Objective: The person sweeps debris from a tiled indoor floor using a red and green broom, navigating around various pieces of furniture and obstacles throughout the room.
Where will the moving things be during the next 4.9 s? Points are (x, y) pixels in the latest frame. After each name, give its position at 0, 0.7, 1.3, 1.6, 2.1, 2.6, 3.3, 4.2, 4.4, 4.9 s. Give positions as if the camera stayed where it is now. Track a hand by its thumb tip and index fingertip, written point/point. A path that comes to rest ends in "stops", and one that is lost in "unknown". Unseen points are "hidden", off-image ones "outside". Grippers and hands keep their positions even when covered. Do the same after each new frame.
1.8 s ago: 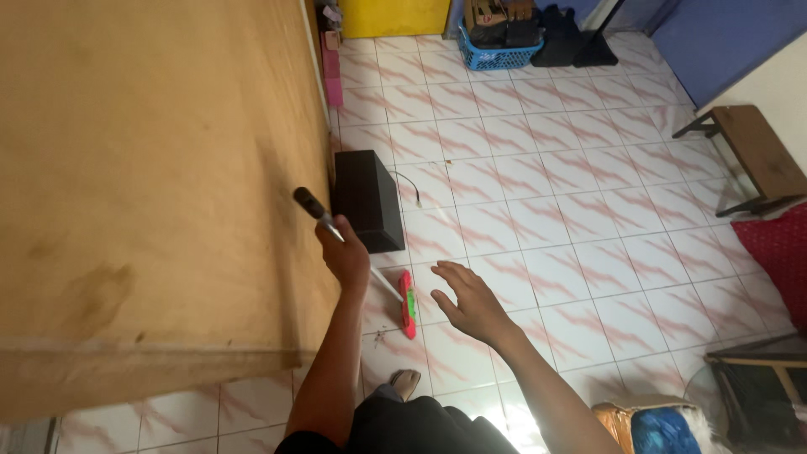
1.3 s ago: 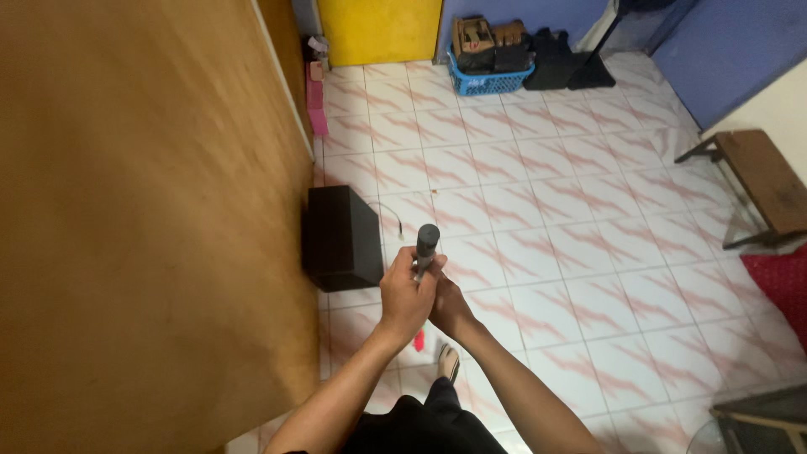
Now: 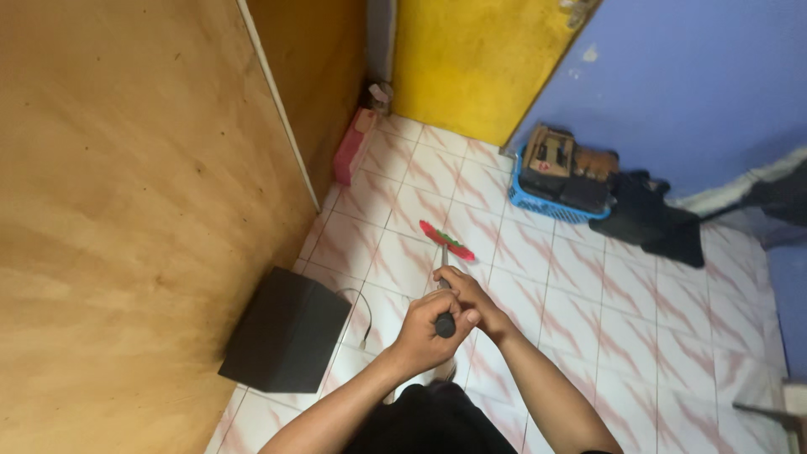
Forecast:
red and green broom with gray handle: (444, 261) (487, 98) (464, 62) (450, 57) (454, 41) (452, 68) (453, 93) (456, 130) (471, 137) (456, 142)
left hand: (475, 314)/(453, 322) (517, 114)/(504, 125) (484, 58)/(477, 65) (480, 27)/(473, 43) (488, 36)/(485, 47) (495, 32)/(494, 46) (511, 59)/(514, 73) (511, 98)/(517, 112) (527, 89)/(531, 102) (519, 109)/(526, 126)
right hand: (441, 297)/(437, 279) (479, 146)/(474, 137) (458, 111)/(458, 106) (447, 111)/(449, 108) (450, 87)/(449, 87) (449, 119)/(450, 119) (451, 136)/(453, 133) (460, 162)/(455, 160) (472, 172)/(469, 168) (457, 173)/(453, 170)

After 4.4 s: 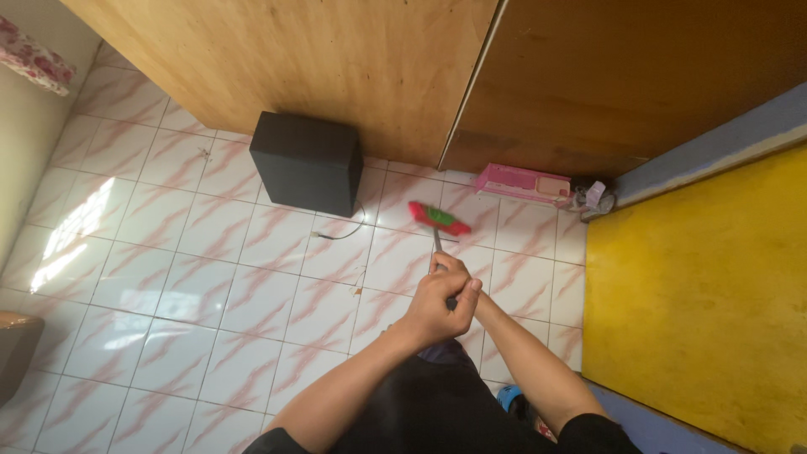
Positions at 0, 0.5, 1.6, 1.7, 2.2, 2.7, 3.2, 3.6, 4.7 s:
red and green broom with gray handle: (438, 245) (421, 223) (384, 222) (385, 234) (418, 266) (426, 269) (472, 301) (533, 305) (423, 309)
left hand: (476, 285)/(465, 297) (451, 282)/(431, 296) (403, 263)/(396, 282) (403, 272)/(395, 293) (458, 348)/(433, 365) (450, 328)/(429, 341) (510, 428)/(470, 412) (532, 362)/(519, 365) (436, 375)/(430, 395)
right hand: (432, 277)/(436, 274) (418, 254)/(421, 248) (387, 255)/(390, 249) (387, 263)/(393, 262) (418, 301)/(425, 290) (418, 300)/(421, 292) (449, 332)/(458, 317) (499, 331)/(504, 320) (410, 334)/(414, 320)

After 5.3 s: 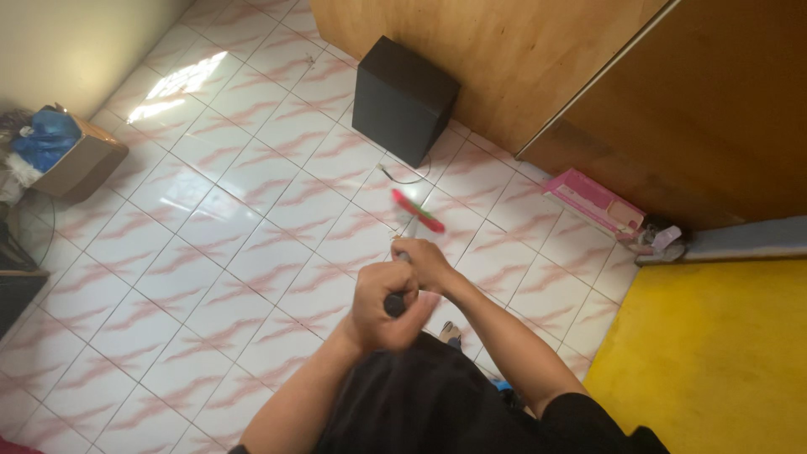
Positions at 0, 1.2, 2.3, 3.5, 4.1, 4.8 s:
red and green broom with gray handle: (407, 235) (489, 234) (522, 256) (762, 324) (724, 355) (677, 407)
left hand: (432, 294)/(403, 305) (509, 279)/(488, 290) (580, 323)/(550, 328) (795, 445)/(764, 415) (734, 428)/(712, 406) outside/(665, 450)
right hand: (394, 273)/(404, 263) (446, 254)/(456, 259) (478, 277)/(487, 284) (694, 334)/(725, 332) (658, 344)/(662, 356) (601, 373)/(602, 382)

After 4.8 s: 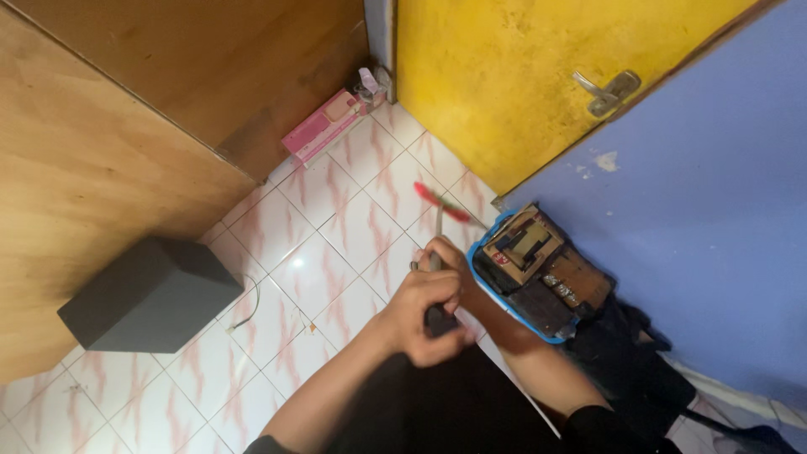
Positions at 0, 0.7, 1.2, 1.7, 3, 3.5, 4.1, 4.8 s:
red and green broom with gray handle: (439, 232) (385, 292) (413, 245) (365, 322) outside (222, 450) outside outside
left hand: (466, 334)/(438, 313) (420, 356)/(398, 370) (421, 306)/(410, 329) (391, 365)/(385, 380) outside outside outside outside
right hand: (421, 255)/(429, 256) (378, 324)/(385, 322) (402, 265)/(410, 264) (365, 337)/(356, 330) (260, 448)/(270, 449) (250, 442)/(256, 427) outside outside

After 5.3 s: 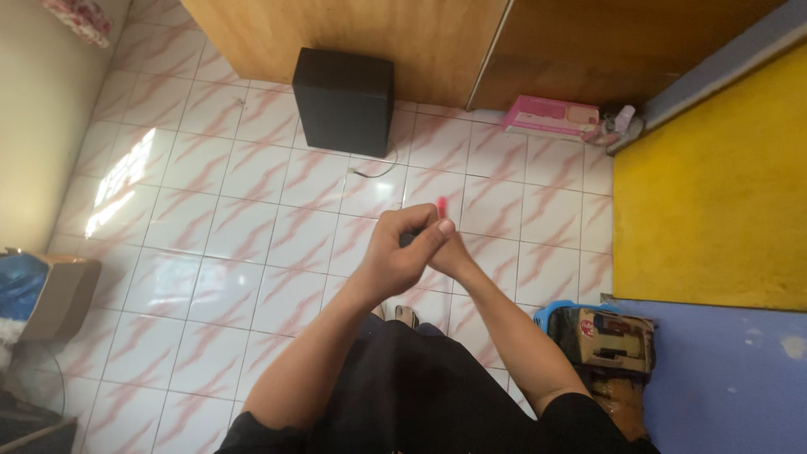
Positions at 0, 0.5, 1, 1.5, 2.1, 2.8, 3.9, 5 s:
red and green broom with gray handle: (440, 219) (480, 252) (317, 195) (394, 232) (399, 262) (549, 257) (553, 244) (381, 262)
left hand: (446, 226)/(422, 249) (456, 250)/(438, 264) (319, 200)/(302, 217) (342, 241)/(322, 244) (382, 295)/(362, 298) (513, 306)/(490, 304) (616, 291)/(587, 289) (354, 334)/(326, 322)
right hand: (407, 238)/(407, 233) (445, 261)/(447, 261) (320, 214)/(325, 223) (367, 256)/(379, 252) (383, 274)/(387, 282) (504, 264)/(511, 268) (500, 258)/(501, 269) (359, 279)/(364, 288)

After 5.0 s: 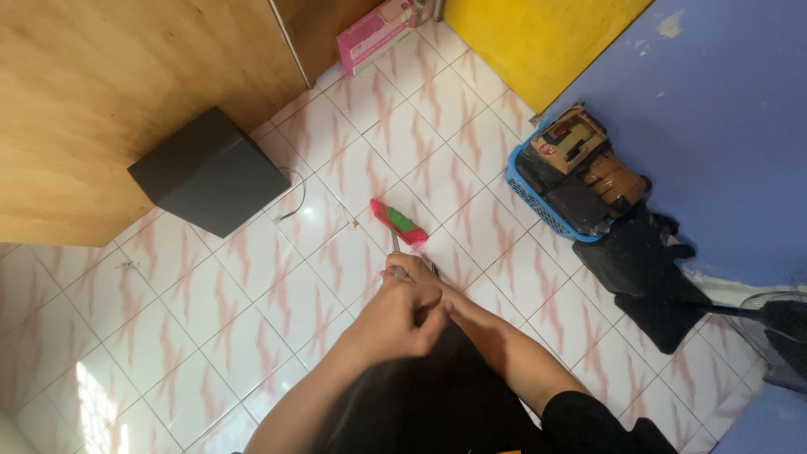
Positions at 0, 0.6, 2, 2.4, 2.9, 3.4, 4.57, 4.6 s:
red and green broom with gray handle: (396, 247) (402, 231) (522, 295) (592, 296) (588, 328) (635, 324) (566, 362) (563, 364)
left hand: (446, 310)/(419, 324) (423, 295)/(403, 310) (595, 363)/(566, 376) (635, 395)/(600, 400) (666, 425)/(641, 432) (675, 429)/(645, 426) outside outside
right hand: (388, 279)/(399, 281) (394, 252)/(400, 254) (488, 322)/(497, 322) (537, 306)/(546, 314) (537, 348)/(544, 353) (577, 330)/(581, 336) (525, 357)/(533, 357) (523, 358)/(532, 361)

